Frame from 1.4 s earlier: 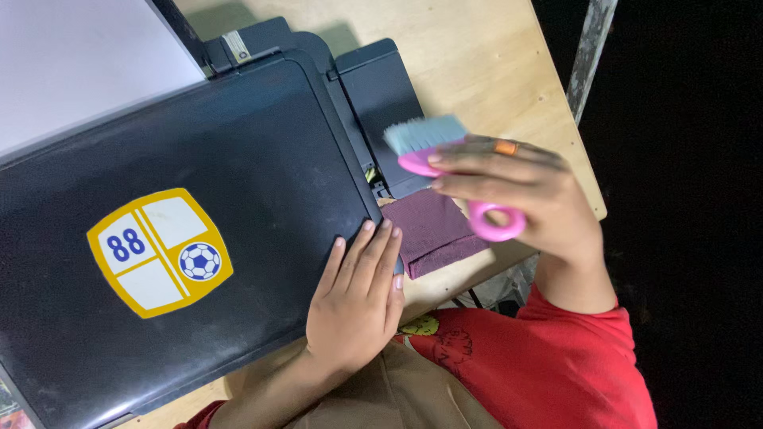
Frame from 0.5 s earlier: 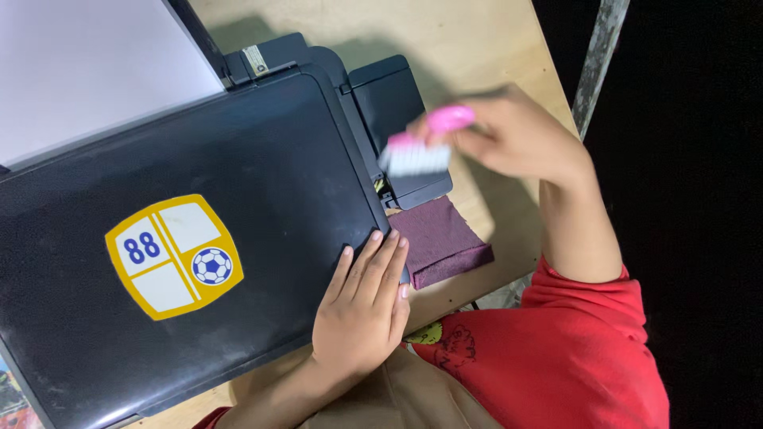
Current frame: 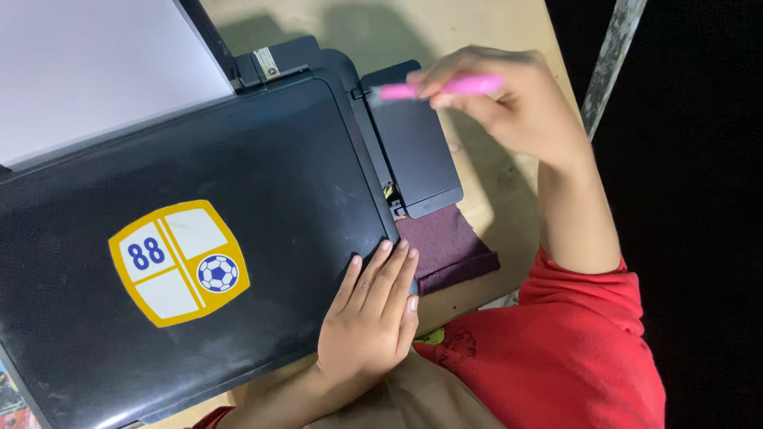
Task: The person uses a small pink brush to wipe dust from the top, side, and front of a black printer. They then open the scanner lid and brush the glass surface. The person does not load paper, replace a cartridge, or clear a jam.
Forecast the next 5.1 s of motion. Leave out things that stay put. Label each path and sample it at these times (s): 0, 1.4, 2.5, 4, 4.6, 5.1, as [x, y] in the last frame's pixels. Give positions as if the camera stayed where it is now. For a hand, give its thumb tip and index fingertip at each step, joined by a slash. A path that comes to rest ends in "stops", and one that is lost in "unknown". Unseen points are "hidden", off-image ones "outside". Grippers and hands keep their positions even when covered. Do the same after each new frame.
small pink brush: [429, 89] [446, 258] [474, 227] [415, 174] [427, 212] [389, 315]
left hand: [409, 297]/[409, 253] [406, 304]/[411, 273] [402, 308]/[409, 284] [395, 306]/[400, 284] [389, 308]/[395, 280] [336, 368]/[355, 363]
right hand: [442, 105]/[429, 103] [473, 268]/[444, 263] [468, 256]/[470, 240] [424, 174]/[411, 174] [440, 228]/[447, 207] [395, 326]/[407, 314]

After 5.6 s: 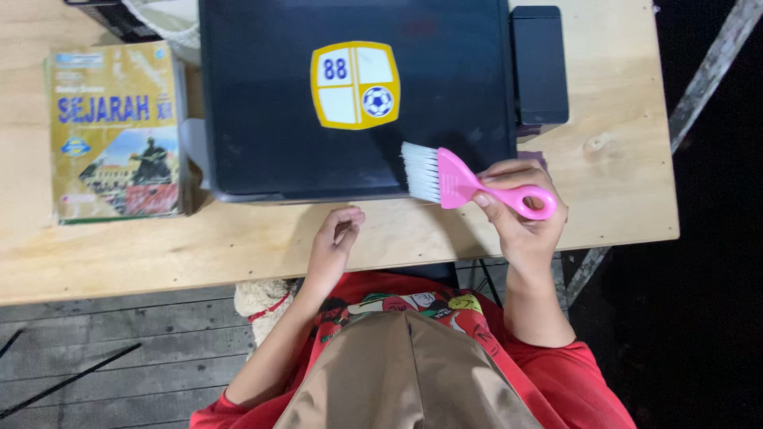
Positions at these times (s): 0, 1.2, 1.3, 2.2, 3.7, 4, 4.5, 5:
small pink brush: [470, 185] [407, 217] [405, 217] [430, 212] [423, 209] [404, 219] [386, 224] [356, 221]
black printer output tray: hidden [363, 193] [363, 193] [363, 197] [361, 206] [358, 228] [360, 238] [356, 244]
left hand: [355, 226]/[358, 212] [348, 190]/[358, 192] [349, 190]/[360, 193] [349, 192]/[360, 193] [368, 226]/[375, 210] [366, 255]/[376, 241] [377, 294]/[389, 281] [337, 249]/[324, 222]
right hand: [475, 195]/[490, 185] [422, 233]/[408, 225] [418, 232]/[402, 224] [436, 219]/[427, 208] [425, 218]/[419, 207] [405, 234]/[400, 219] [400, 238]/[385, 223] [376, 243]/[351, 230]

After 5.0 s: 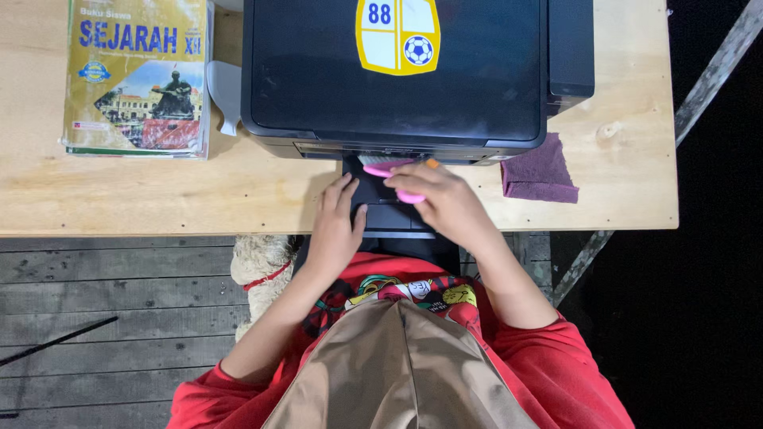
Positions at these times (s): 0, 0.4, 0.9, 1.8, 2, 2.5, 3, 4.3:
small pink brush: [393, 174] [373, 174] [375, 171] [397, 177] [408, 173] [410, 180] [404, 197] [376, 208]
left hand: [364, 208]/[354, 180] [360, 225]/[370, 199] [382, 253]/[391, 246] [387, 230]/[392, 221] [387, 227]/[393, 215] [389, 226]/[394, 210] [384, 222]/[385, 203] [333, 209]/[331, 172]
right hand: [409, 199]/[389, 181] [382, 197]/[360, 180] [383, 187]/[367, 173] [402, 196]/[390, 182] [414, 201]/[399, 185] [415, 203]/[402, 190] [414, 207]/[400, 196] [387, 211]/[367, 197]

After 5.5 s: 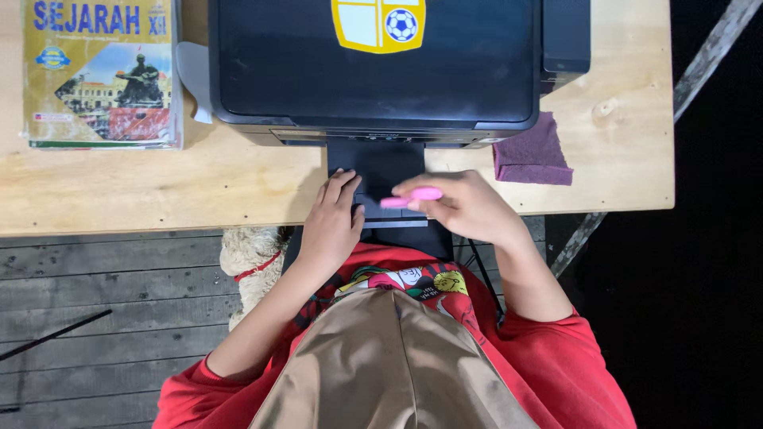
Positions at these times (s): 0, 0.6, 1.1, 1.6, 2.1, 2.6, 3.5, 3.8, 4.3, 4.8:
small pink brush: [408, 198] [409, 217] [374, 174] [344, 217] [356, 216] [375, 206] [410, 173] [403, 162] [381, 172] [367, 184]
left hand: [361, 208]/[356, 178] [388, 232]/[371, 176] [356, 234]/[330, 170] [313, 227]/[297, 168] [310, 226]/[325, 181] [332, 229]/[348, 178] [369, 228]/[356, 175] [368, 229]/[355, 179] [366, 233]/[348, 175] [361, 230]/[312, 165]
right hand: [412, 199]/[396, 186] [422, 212]/[403, 198] [383, 200]/[366, 184] [349, 219]/[327, 207] [371, 217]/[353, 203] [389, 212]/[377, 198] [421, 186]/[405, 174] [416, 179]/[400, 170] [397, 198]/[378, 188] [378, 195]/[361, 186]

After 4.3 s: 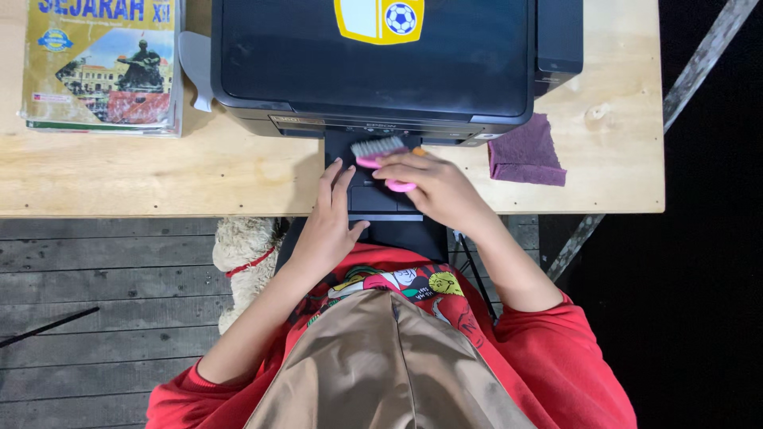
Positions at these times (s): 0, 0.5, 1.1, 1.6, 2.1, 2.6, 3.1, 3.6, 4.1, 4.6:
small pink brush: [384, 163] [369, 175] [350, 162] [350, 163] [355, 159] [401, 153] [395, 162] [376, 212] [393, 165] [421, 158]
black printer output tray: [373, 179] [371, 173] [372, 174] [372, 176] [372, 178] [367, 177] [367, 177] [368, 177] [370, 177] [372, 161]
left hand: [366, 226]/[350, 167] [361, 223]/[315, 156] [355, 222]/[304, 154] [357, 223]/[306, 153] [355, 225]/[316, 156] [354, 225]/[321, 155] [354, 225]/[326, 155] [353, 225]/[325, 153] [355, 225]/[330, 157] [352, 188]/[335, 140]
right hand: [398, 190]/[380, 179] [379, 187]/[363, 177] [362, 192]/[343, 183] [366, 192]/[339, 179] [372, 192]/[352, 173] [411, 180]/[394, 162] [407, 187]/[390, 179] [391, 215]/[371, 209] [409, 185]/[396, 171] [438, 171]/[436, 162]

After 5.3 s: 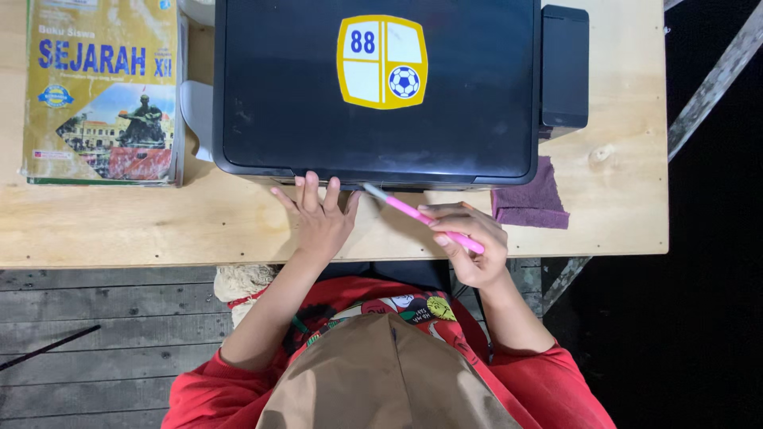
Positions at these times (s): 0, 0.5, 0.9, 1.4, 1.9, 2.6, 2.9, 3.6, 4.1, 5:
small pink brush: [422, 218] [419, 219] [494, 221] [485, 221] [464, 226] [527, 27] outside outside outside outside
black scanner lid with football sticker: [380, 66] [380, 66] [380, 66] [377, 65] [384, 34] outside outside outside outside outside
left hand: [358, 192]/[332, 179] [355, 189]/[334, 176] [336, 195]/[330, 169] [331, 186]/[332, 162] [324, 155]/[322, 138] outside outside outside outside outside
right hand: [433, 235]/[434, 225] [432, 238]/[435, 228] [529, 231]/[526, 222] [511, 226]/[500, 215] [496, 239]/[481, 226] [515, 41]/outside outside outside outside outside

